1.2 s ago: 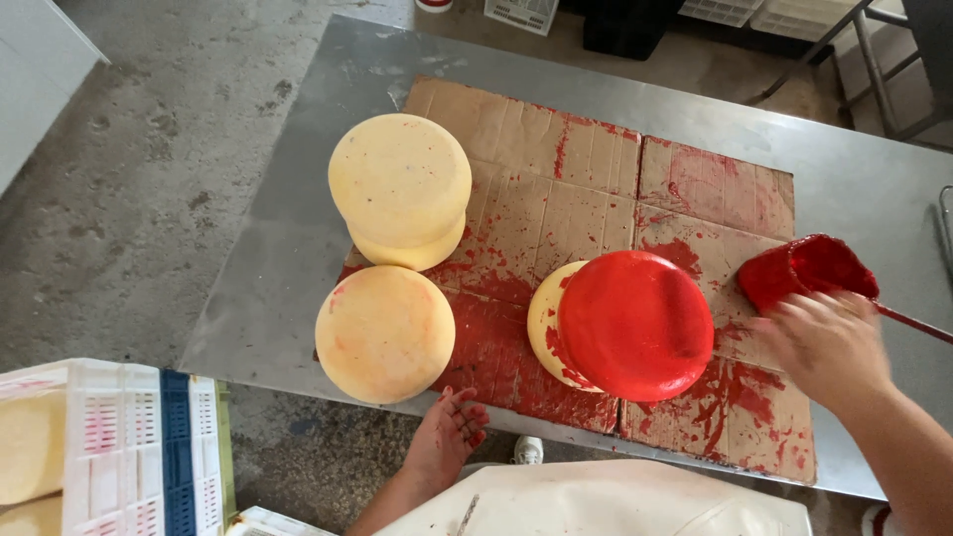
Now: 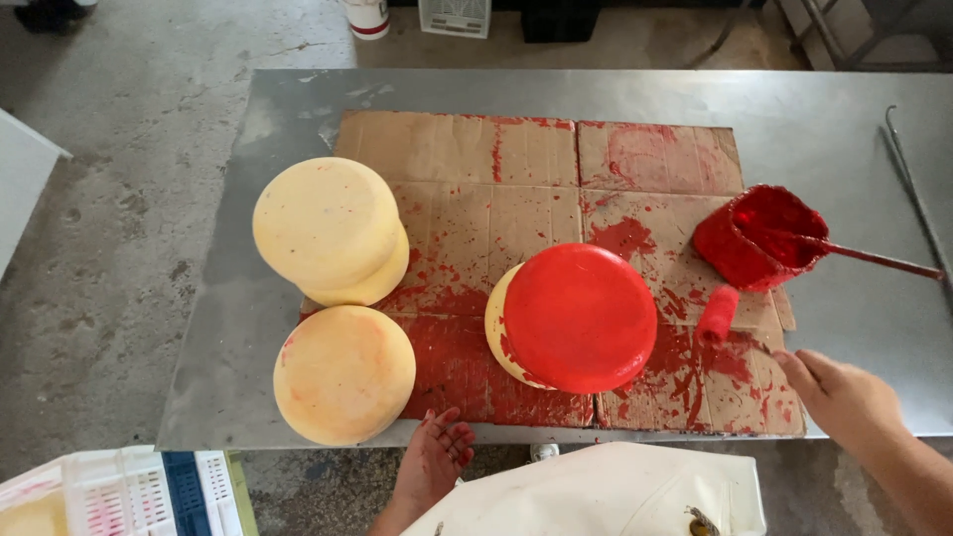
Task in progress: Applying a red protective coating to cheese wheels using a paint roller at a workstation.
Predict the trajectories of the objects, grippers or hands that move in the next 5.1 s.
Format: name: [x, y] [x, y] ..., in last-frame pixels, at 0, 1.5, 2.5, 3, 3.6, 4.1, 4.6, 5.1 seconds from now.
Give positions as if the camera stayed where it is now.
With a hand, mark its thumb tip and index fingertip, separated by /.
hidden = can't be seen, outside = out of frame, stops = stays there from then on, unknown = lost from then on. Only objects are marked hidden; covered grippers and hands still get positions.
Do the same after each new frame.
red-coated cheese wheel: [579, 317] [579, 317] [588, 311] [493, 406] outside outside outside outside
small red paint roller: [730, 323] [784, 281] hidden hidden hidden hidden hidden hidden
left hand: [428, 410]/[457, 412] [482, 371]/[493, 361] [479, 328]/[526, 317] [426, 457]/[481, 428] outside outside outside outside
right hand: [778, 357]/[795, 388] [784, 307]/[767, 317] [634, 234]/[595, 276] unknown

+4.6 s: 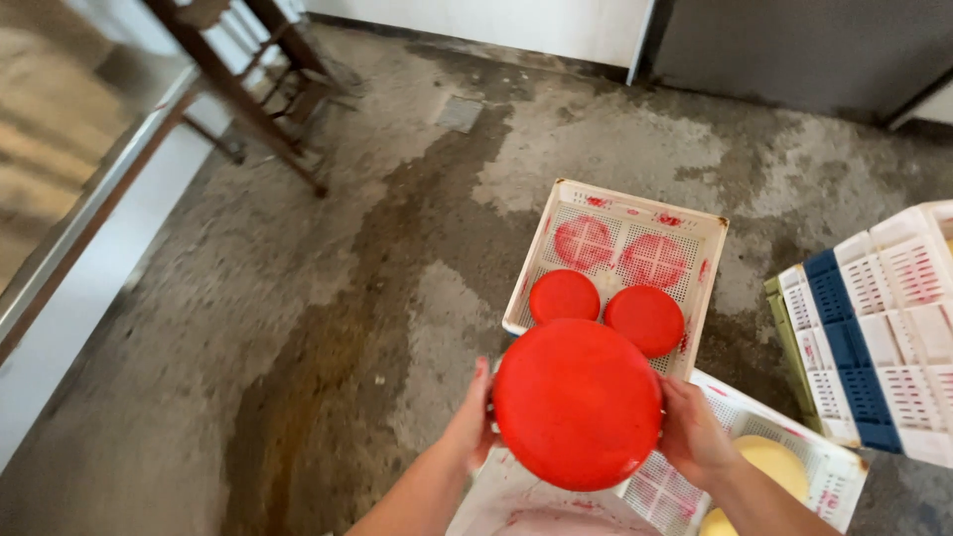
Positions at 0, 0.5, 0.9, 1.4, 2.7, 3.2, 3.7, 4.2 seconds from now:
red-coated cheese wheel: [576, 404] [586, 305] [602, 254] [597, 239] stops
left hand: [480, 359]/[519, 370] [539, 229]/[553, 261] [577, 197]/[577, 222] [564, 203]/[561, 225] [581, 401]/[576, 397] outside outside outside/[742, 526]
right hand: [660, 376]/[630, 370] [639, 309]/[625, 304] [650, 252]/[638, 254] [642, 231]/[628, 237] unknown

